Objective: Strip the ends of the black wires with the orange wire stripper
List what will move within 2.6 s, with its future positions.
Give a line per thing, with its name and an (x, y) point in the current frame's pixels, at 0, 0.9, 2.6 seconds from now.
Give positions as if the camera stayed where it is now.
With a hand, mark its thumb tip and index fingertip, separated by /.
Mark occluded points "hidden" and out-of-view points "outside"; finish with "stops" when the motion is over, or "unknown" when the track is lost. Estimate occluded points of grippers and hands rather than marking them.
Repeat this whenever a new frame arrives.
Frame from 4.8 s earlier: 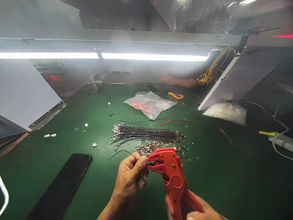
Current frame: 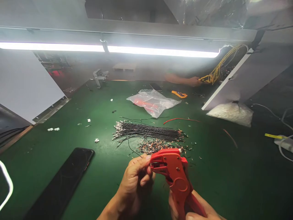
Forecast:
left hand: (150, 155)/(149, 172) (147, 151)/(146, 174) (149, 152)/(155, 152)
right hand: outside/(176, 214) (183, 218)/outside unknown

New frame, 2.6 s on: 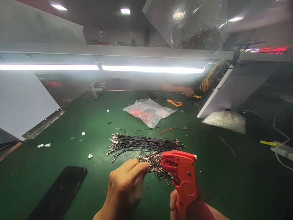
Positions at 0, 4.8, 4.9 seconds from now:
left hand: (145, 170)/(151, 170) (139, 171)/(144, 170) (141, 172)/(146, 168)

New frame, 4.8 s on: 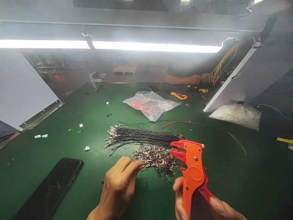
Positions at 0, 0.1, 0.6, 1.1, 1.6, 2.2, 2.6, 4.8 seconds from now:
orange and red wire stripper: hidden (195, 169) (193, 183) (187, 184) (189, 180) (183, 194) (187, 188) (179, 186)
single black wire: hidden hidden (129, 159) (101, 178) (99, 183) (94, 197) (89, 206) hidden
left hand: (137, 166)/(142, 165) (138, 168)/(144, 164) (136, 171)/(143, 164) (137, 170)/(142, 165) (138, 171)/(144, 167) (142, 174)/(146, 169) (140, 179)/(143, 172) unknown

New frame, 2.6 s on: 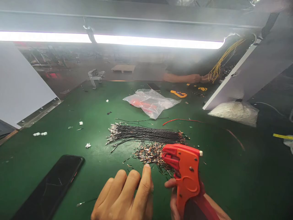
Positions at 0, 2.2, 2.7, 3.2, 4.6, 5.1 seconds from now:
orange and red wire stripper: (189, 181) (181, 180) (184, 175) (187, 169) (192, 171) (191, 178)
single black wire: (94, 200) hidden hidden (116, 196) (142, 165) (138, 171)
right hand: outside/(168, 187) (186, 209)/(178, 212) unknown

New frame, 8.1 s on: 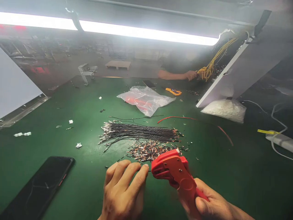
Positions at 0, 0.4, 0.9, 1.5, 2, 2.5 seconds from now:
single black wire: (136, 172) (146, 172) (105, 172) (105, 182) (109, 174) (110, 172)
left hand: (140, 172)/(147, 168) (141, 171)/(146, 176) (136, 174)/(146, 172) (136, 176)/(149, 173) stops
right hand: (199, 205)/(190, 217) (195, 201)/(188, 218) (196, 203)/(183, 216) (200, 213)/outside (198, 209)/outside (194, 209)/outside

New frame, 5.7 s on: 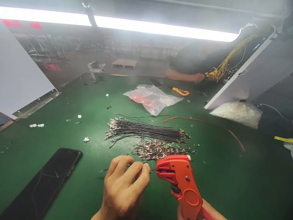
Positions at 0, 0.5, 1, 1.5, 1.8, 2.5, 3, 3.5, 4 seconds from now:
orange and red wire stripper: hidden hidden hidden (173, 201) (183, 194) stops
single black wire: (132, 166) (133, 167) (102, 171) (102, 186) (110, 180) (124, 197) (173, 187) (133, 182) (173, 189)
left hand: (141, 169)/(147, 171) (143, 170)/(150, 170) (137, 163)/(142, 163) (140, 167)/(147, 167) (148, 177)/(156, 171) (167, 187)/(172, 190) (166, 186)/(171, 193) (164, 183)/(171, 189) (170, 189)/(175, 190)

